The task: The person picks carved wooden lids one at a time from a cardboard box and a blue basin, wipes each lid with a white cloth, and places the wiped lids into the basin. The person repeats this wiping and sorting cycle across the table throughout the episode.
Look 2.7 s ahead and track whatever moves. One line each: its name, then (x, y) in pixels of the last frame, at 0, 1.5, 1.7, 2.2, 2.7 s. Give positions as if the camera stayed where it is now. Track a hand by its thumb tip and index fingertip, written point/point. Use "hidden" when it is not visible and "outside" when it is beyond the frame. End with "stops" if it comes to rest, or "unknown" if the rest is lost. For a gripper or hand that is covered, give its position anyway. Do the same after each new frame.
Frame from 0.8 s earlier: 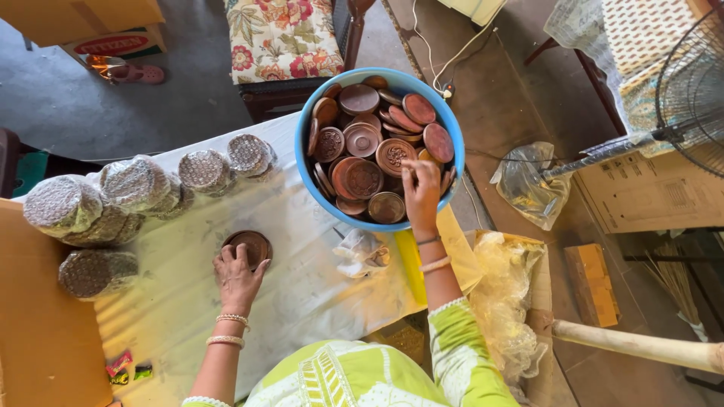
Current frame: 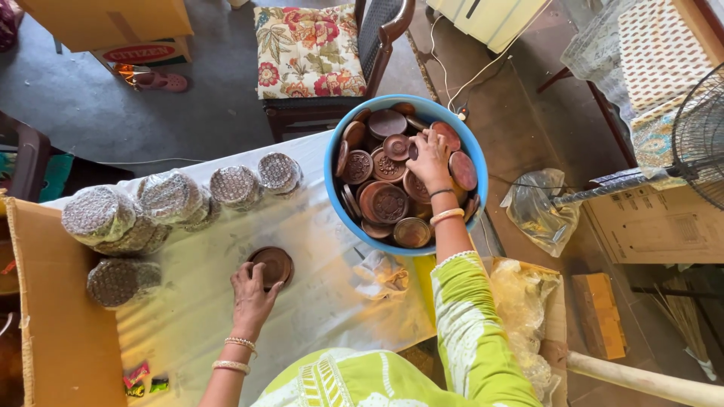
round wooden lid with carved floral center: (388, 165) (423, 144) (407, 133) (380, 136) (380, 136)
small round wooden lid with ring pattern: (397, 147) (405, 181) stops
right hand: (409, 161)/(409, 141) (440, 130)/(437, 125) (424, 131)/(424, 122) (398, 170)/(396, 160) (424, 151)/(422, 149)

